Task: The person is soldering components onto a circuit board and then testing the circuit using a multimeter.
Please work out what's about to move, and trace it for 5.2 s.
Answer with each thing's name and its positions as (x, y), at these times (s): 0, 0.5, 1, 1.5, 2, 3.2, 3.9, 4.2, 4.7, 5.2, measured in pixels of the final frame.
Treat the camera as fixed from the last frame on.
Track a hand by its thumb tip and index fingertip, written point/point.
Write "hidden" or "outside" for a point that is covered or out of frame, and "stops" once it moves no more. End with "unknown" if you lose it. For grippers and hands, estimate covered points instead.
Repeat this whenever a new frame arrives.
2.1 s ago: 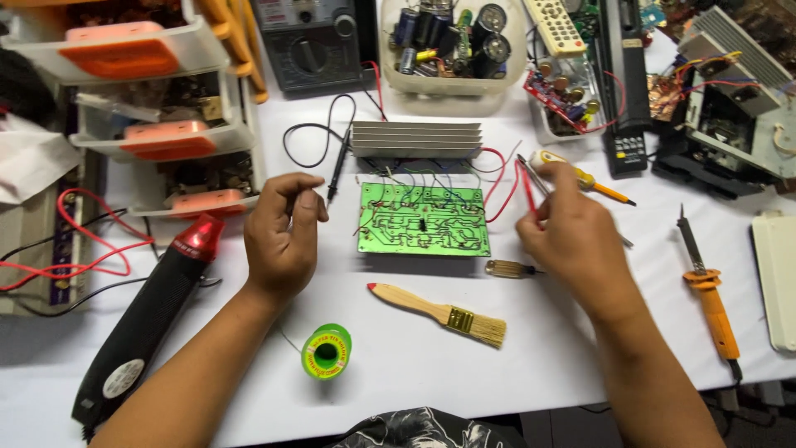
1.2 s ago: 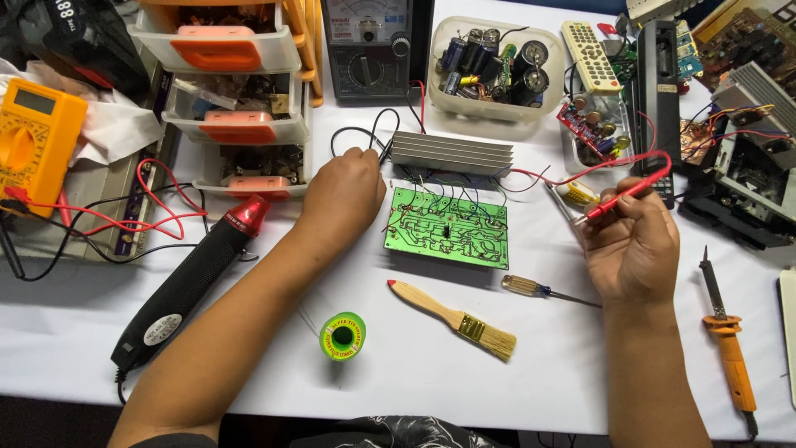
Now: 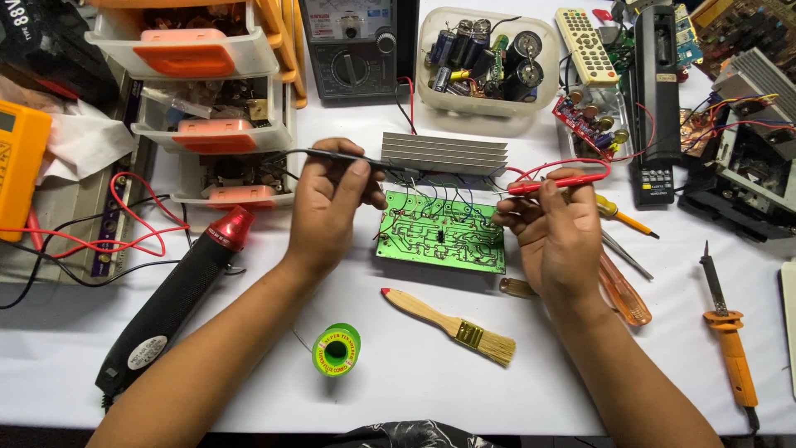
red multimeter probe: (551, 184) (522, 202) (515, 209) (514, 211) (534, 201) (527, 205) (522, 204) (521, 205) (520, 204) (560, 194)
black multimeter probe: (348, 158) (357, 177) (366, 198) (378, 199) (381, 201) (375, 193) (367, 180) stops
left hand: (361, 165)/(361, 155) (361, 176)/(365, 174) (376, 201)/(379, 201) (392, 205)/(392, 200) (397, 209)/(396, 202) (385, 197)/(385, 193) (374, 181)/(375, 179) stops
right hand: (551, 184)/(552, 174) (519, 205)/(524, 194) (511, 212)/(518, 202) (506, 215)/(513, 203) (527, 203)/(539, 192) (517, 208)/(525, 196) (512, 205)/(521, 195) (511, 206)/(521, 195) (508, 206)/(520, 196) (553, 195)/(564, 184)

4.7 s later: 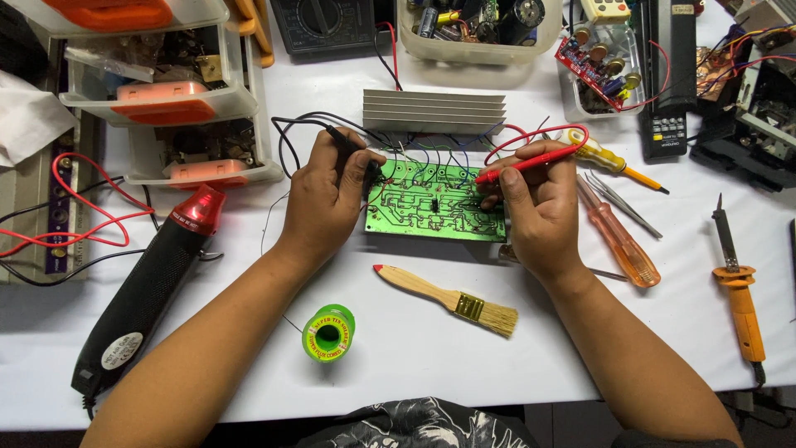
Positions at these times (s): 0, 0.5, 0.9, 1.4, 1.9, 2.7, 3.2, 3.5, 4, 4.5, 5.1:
red multimeter probe: (521, 165) (567, 151) (561, 154) (550, 156) (543, 158) (552, 157) (564, 150) (529, 168) (522, 177) (531, 195) (519, 210)
black multimeter probe: (352, 148) (353, 150) (328, 147) (327, 150) (341, 151) (344, 149) (343, 145) stops
left hand: (363, 150)/(363, 147) (363, 149)/(364, 148) (340, 145)/(342, 143) (341, 153)/(337, 148) (354, 153)/(351, 150) stops
right hand: (509, 168)/(521, 155) (559, 153)/(571, 139) (554, 155)/(566, 142) (541, 158)/(552, 144) (533, 160)/(546, 146) (542, 158)/(554, 145) (559, 149)/(567, 139) (515, 176)/(524, 159) (505, 184)/(513, 170) (513, 200)/(520, 188) (495, 216)/(505, 203)

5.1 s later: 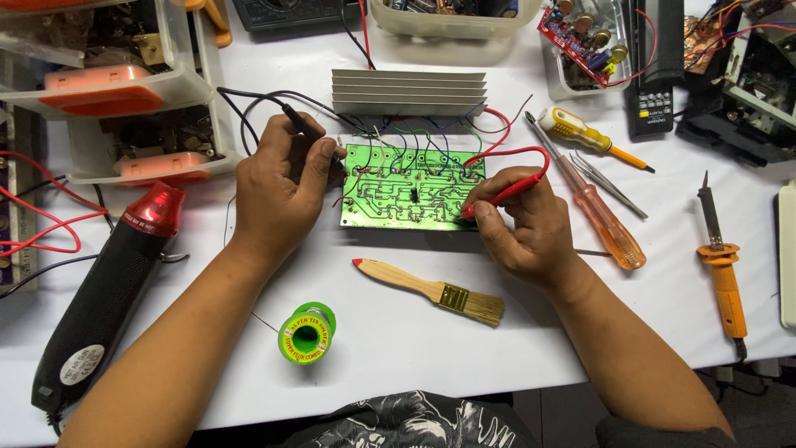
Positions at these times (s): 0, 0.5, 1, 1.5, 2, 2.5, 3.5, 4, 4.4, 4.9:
red multimeter probe: (501, 197) (497, 198) (495, 202) (497, 202) (495, 201) (518, 180) (504, 190) stops
right hand: (477, 204)/(487, 189) (477, 202)/(489, 190) (473, 205)/(481, 194) (473, 206)/(480, 193) (472, 206)/(479, 194) (499, 188)/(505, 173) (484, 201)/(493, 180) stops

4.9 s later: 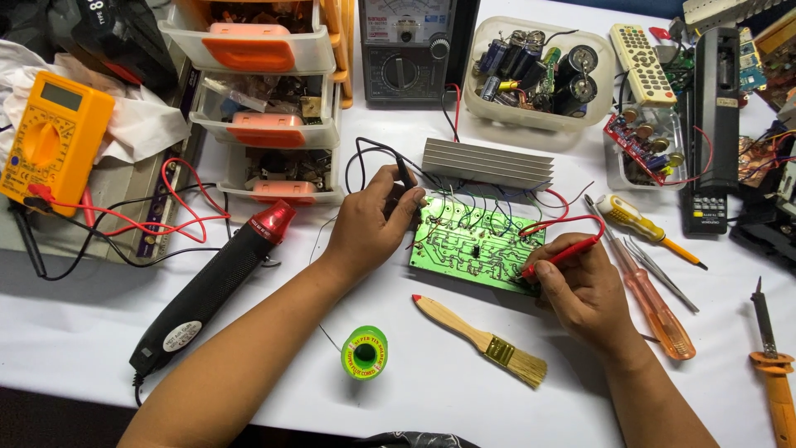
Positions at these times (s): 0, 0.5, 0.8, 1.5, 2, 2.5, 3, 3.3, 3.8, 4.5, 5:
red multimeter probe: (561, 255) (559, 255) (559, 254) (567, 248) (578, 248) (574, 249) (575, 250) (574, 251) (573, 247) (598, 230) (590, 233)
right hand: (543, 262)/(550, 246) (541, 263)/(546, 248) (539, 263)/(545, 248) (552, 260)/(557, 244) (562, 257)/(566, 242) (560, 258)/(565, 244) (562, 255)/(564, 244) (561, 256)/(564, 243) (557, 255)/(563, 242) (583, 233)/(589, 224) (574, 236)/(584, 226)

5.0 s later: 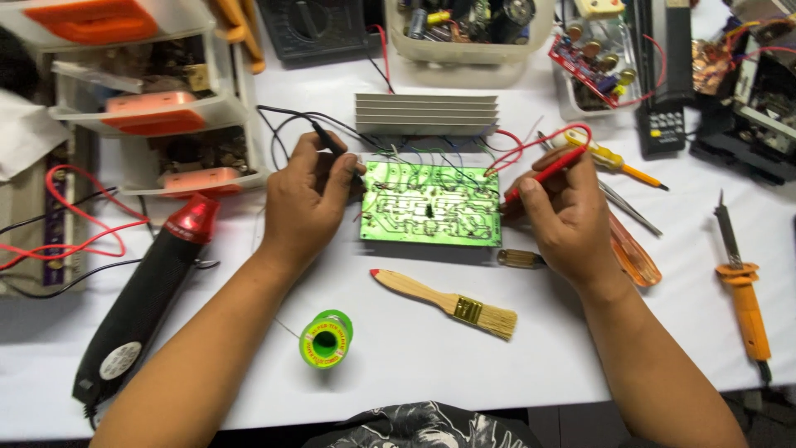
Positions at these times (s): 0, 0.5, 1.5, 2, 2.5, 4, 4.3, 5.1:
right hand: (527, 179)/(537, 167) (529, 181)/(538, 167) (529, 180)/(539, 170) (528, 180)/(541, 169) (522, 187)/(536, 177) (521, 186)/(533, 175) (526, 184)/(537, 174) (515, 190)/(530, 180)

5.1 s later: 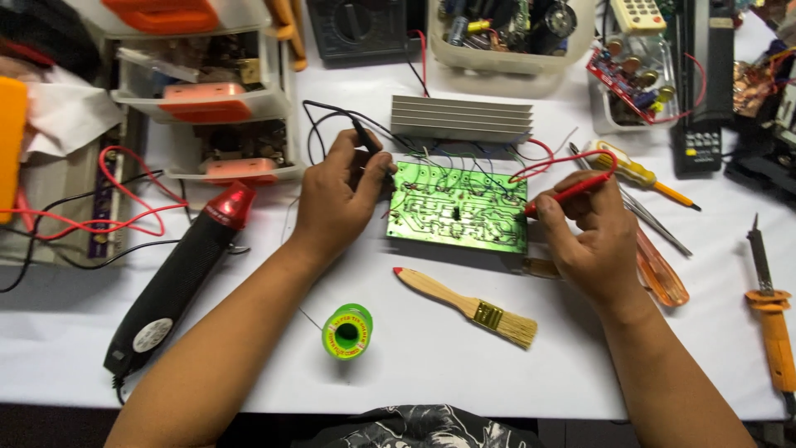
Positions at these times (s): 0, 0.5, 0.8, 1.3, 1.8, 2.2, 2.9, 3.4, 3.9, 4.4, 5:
red multimeter probe: (567, 193) (567, 192) (569, 191) (570, 192) (568, 191) (557, 201) (567, 195) (587, 182) (588, 181) (577, 184) (576, 187)
right hand: (544, 198)/(559, 190) (545, 196)/(561, 186) (546, 197)/(563, 186) (551, 197)/(567, 184) (545, 195)/(561, 186) (537, 204)/(554, 198) (546, 195)/(563, 190) (565, 183)/(577, 175) (567, 180)/(580, 172) (566, 184)/(578, 174) (562, 187)/(575, 179)

